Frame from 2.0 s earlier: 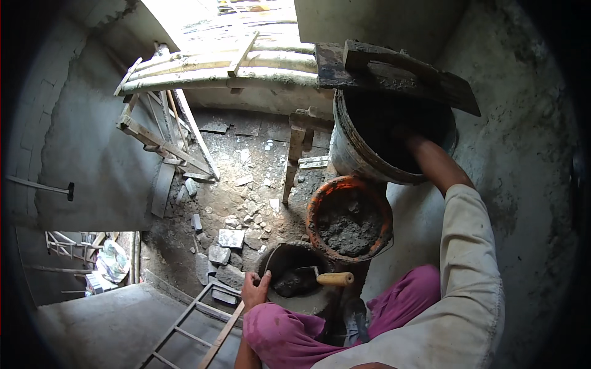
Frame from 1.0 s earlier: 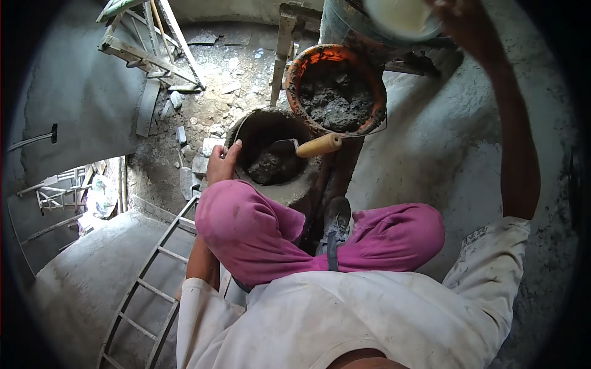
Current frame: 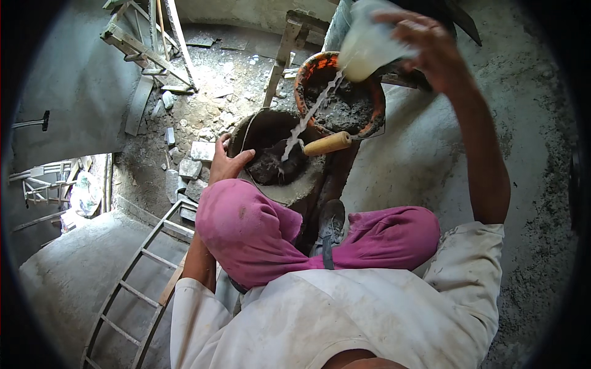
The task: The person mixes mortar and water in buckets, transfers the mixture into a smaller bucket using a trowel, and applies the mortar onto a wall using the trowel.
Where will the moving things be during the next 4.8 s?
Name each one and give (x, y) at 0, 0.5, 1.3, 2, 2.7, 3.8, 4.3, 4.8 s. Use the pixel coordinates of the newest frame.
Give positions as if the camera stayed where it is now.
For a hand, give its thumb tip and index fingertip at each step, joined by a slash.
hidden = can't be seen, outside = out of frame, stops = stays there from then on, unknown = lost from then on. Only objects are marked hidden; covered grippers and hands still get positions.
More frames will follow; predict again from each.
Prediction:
wooden-handled trowel: (302, 149) (302, 149) (292, 174) (291, 180) (301, 138) (280, 174) (301, 183) (306, 165)
right hand: (400, 26)/(384, 18) (399, 53)/(399, 34) (312, 188)/(302, 175) (305, 199)/(301, 190) (323, 174)/(309, 158) (286, 179)/(287, 187) (320, 205)/(312, 188) (321, 187)/(310, 171)

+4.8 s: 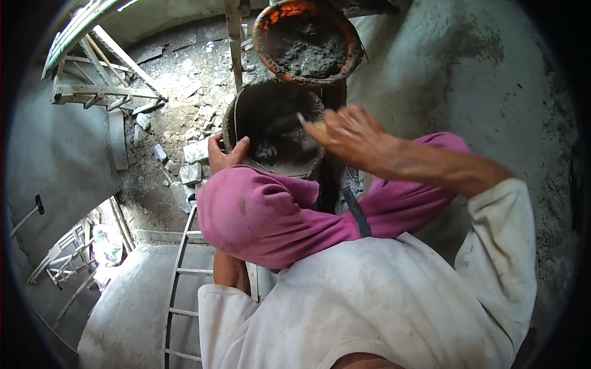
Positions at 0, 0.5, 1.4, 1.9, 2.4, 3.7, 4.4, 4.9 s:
wooden-handled trowel: (299, 122) (300, 148) (307, 154) (296, 122) (309, 128) (308, 142) (311, 159) (305, 153)
right hand: (324, 140)/(306, 127) (313, 168)/(319, 170) (320, 129)/(347, 151) (317, 127)/(346, 135) (320, 122)/(346, 143) (327, 148)/(348, 169) (325, 154)/(349, 167) (329, 168)/(328, 159)

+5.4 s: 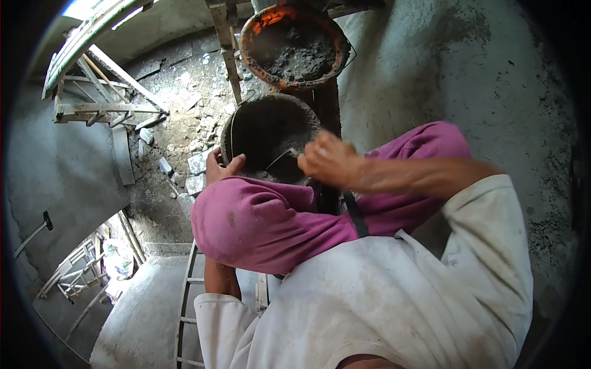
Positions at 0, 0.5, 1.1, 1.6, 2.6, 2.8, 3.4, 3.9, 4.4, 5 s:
small black mortar bucket: (272, 140) (287, 150) (211, 258) outside (499, 257) (496, 292) hidden hidden outside outside
wooden-handled trowel: (289, 153) (333, 106) (539, 172) (531, 67) outside outside hidden outside outside outside
left hand: (241, 157)/(221, 152) (253, 169)/(234, 151) (222, 303)/(207, 300) outside (525, 250)/(525, 236) (532, 278)/(534, 263) unknown
right hand: (315, 165)/(314, 159) (370, 117)/(352, 109) (534, 226)/(531, 202) (556, 160)/(541, 133) outside/(108, 363) unknown

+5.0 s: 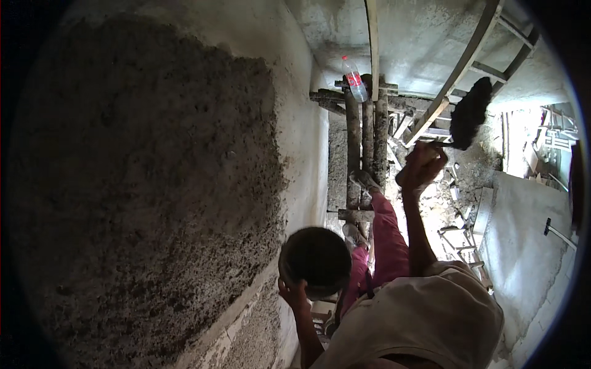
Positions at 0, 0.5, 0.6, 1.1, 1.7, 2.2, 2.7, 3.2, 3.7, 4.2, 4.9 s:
small black mortar bucket: (315, 262) (302, 270) (299, 267) (300, 246) (307, 242) (308, 219) (304, 249) (301, 258) (311, 267) (298, 257) (292, 263)
wooden-handled trowel: (464, 125) (181, 303) (249, 265) (331, 230) (316, 249) (320, 229) (445, 104) (256, 87) (272, 75) (277, 64) (226, 150)
left hand: (302, 281)/(285, 274) (284, 293)/(267, 286) (285, 282)/(266, 274) (286, 256)/(249, 241) (281, 254)/(257, 244) (285, 232)/(262, 223) (290, 268)/(268, 262) (289, 286)/(276, 281) (302, 294)/(284, 290) (289, 287)/(272, 281) (279, 285)/(261, 279)
right hand: (411, 145)/(420, 143) (226, 340)/(210, 317) (306, 295)/(296, 282) (350, 240)/(347, 229) (335, 264)/(340, 266) (345, 250)/(343, 255) (391, 126)/(399, 128) (259, 131)/(259, 136) (270, 88)/(273, 98) (296, 84)/(283, 92) (260, 239)/(259, 207)

